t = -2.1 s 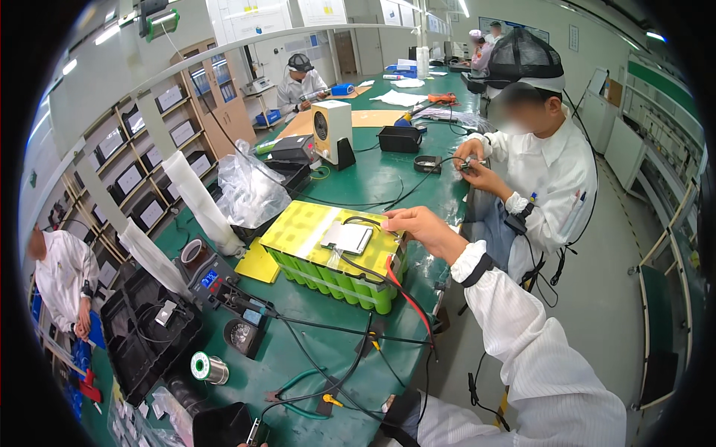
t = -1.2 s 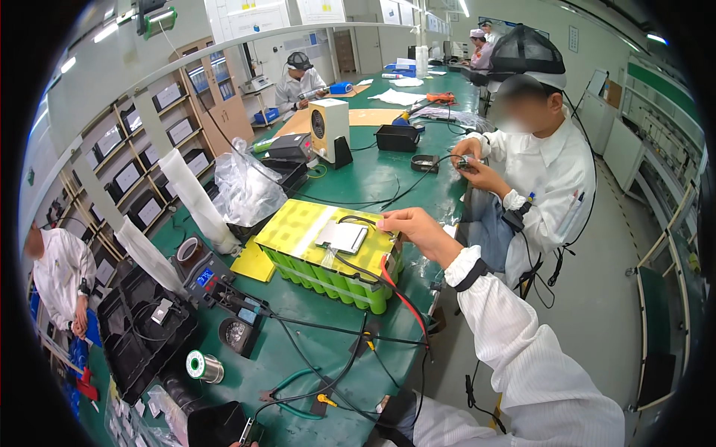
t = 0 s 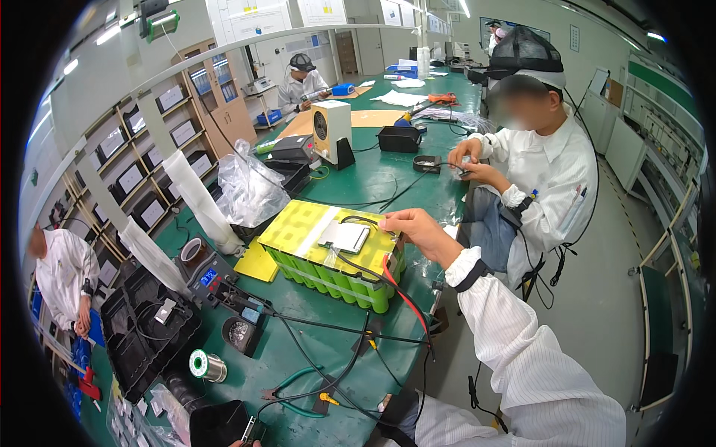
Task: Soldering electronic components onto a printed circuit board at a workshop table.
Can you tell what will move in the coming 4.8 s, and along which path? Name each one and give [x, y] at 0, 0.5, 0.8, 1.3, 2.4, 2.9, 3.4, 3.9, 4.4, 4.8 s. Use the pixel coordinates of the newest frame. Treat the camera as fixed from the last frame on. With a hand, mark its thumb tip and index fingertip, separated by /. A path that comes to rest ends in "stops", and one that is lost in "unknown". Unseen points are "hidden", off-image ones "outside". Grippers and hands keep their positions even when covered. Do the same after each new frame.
long black battery lead wire: [383, 280] [383, 280] [383, 280] [383, 280] [383, 280] [383, 280] [391, 283] [393, 290] [363, 286] [363, 286]
right hand: [381, 222]/[379, 229] [381, 222]/[379, 229] [381, 222]/[378, 228] [380, 223]/[378, 229] [444, 249]/[438, 244] [464, 316]/[461, 310] [483, 246]/[481, 263] [479, 263]/[469, 264] [462, 349]/[467, 361] [303, 431]/[280, 412]

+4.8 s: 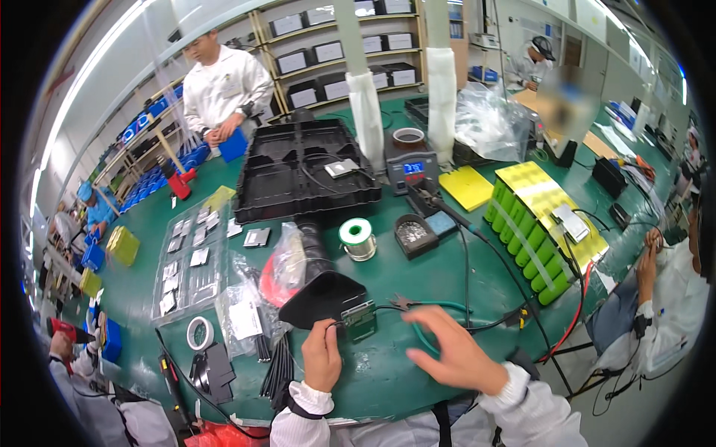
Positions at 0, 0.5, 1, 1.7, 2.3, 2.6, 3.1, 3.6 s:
green circuit board with black leads: [358, 320] [364, 318] [369, 322] [362, 332] [365, 349] [370, 349] [378, 367] hidden
dark gray square pad: [218, 362] [218, 362] [218, 362] [218, 362] [217, 357] [219, 353] [204, 358] [373, 366]
left hand: [331, 330]/[333, 325] [336, 323]/[338, 318] [320, 364]/[313, 356] [212, 370]/[204, 372] [231, 367]/[207, 362] [231, 365]/[212, 362] [222, 370]/[199, 360] [375, 387]/[355, 360]
right hand: [416, 354]/[414, 325] [391, 309]/[391, 305] [393, 305]/[392, 302] [392, 322]/[391, 315] [417, 378]/[411, 353] [405, 359]/[409, 345] [402, 382]/[417, 383] [438, 392]/[443, 389]

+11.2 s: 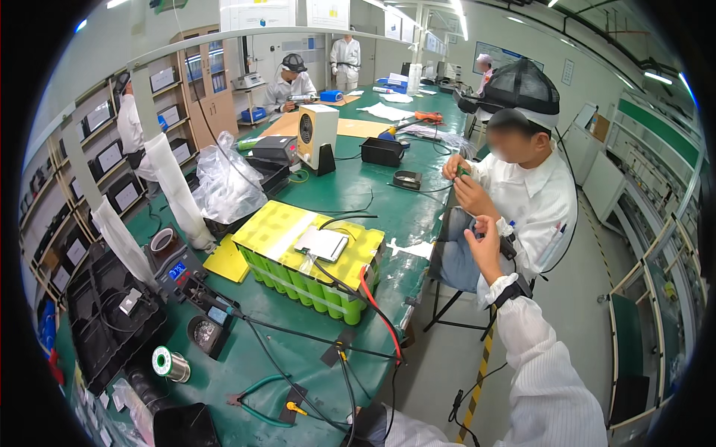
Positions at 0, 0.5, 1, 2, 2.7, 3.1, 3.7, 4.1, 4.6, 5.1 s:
right hand: [466, 232]/[477, 219] [440, 255]/[448, 240] [406, 278]/[409, 262] [396, 288]/[394, 275] [397, 289]/[395, 276] [397, 288]/[396, 276] [399, 287]/[398, 275] [473, 207]/[485, 196] [455, 206]/[472, 194] [443, 213]/[456, 188]

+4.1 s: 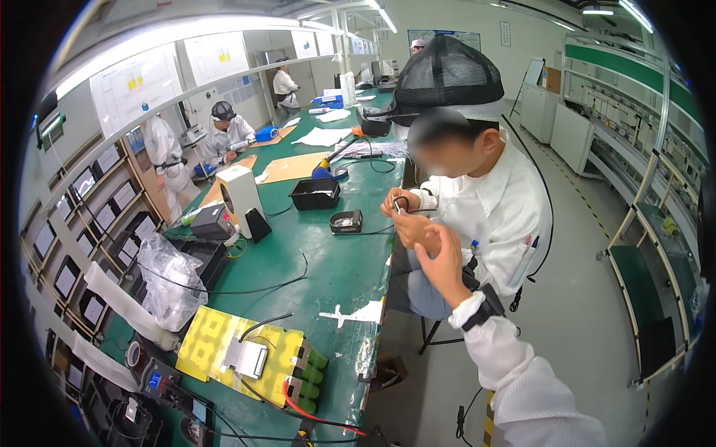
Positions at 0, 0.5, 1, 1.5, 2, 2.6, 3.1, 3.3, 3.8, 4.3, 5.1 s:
circuit board with silver plate and black leads: [398, 207] [398, 207] [398, 207] [398, 207] [398, 207] [398, 207] [364, 248] [363, 248] [353, 267] [296, 428] hidden
right hand: [419, 246]/[430, 229] [400, 246]/[417, 226] [386, 259]/[394, 226] [397, 268]/[404, 251] [403, 275]/[409, 256] [396, 257]/[384, 236] [370, 250]/[367, 229] [366, 251]/[365, 232] [368, 259]/[370, 250] [334, 401]/[326, 376] unknown

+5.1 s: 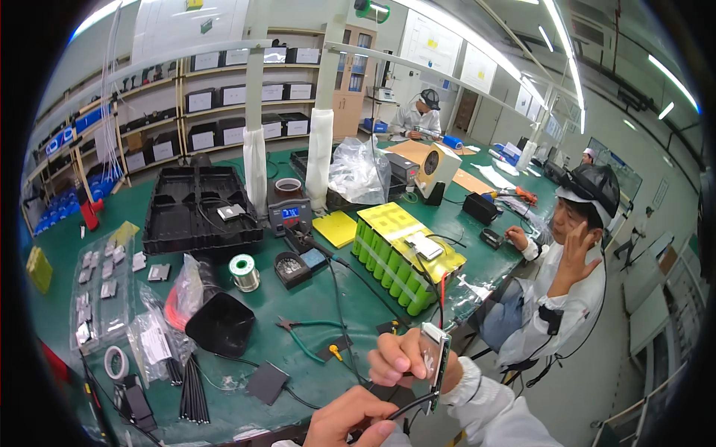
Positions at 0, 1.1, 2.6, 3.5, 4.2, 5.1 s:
circuit board with silver plate and black leads: [434, 367] [432, 391] [398, 392] [402, 378] [403, 379] [412, 376]
left hand: [392, 421]/[397, 415] [392, 429]/[397, 413] [365, 408]/[369, 396] [367, 412]/[375, 398] [357, 401]/[359, 386] [359, 400]/[362, 388]
right hand: [444, 377]/[425, 378] [434, 406]/[425, 402] [394, 390]/[391, 401] [405, 401]/[404, 396] [400, 395]/[394, 389] [402, 392]/[399, 383]

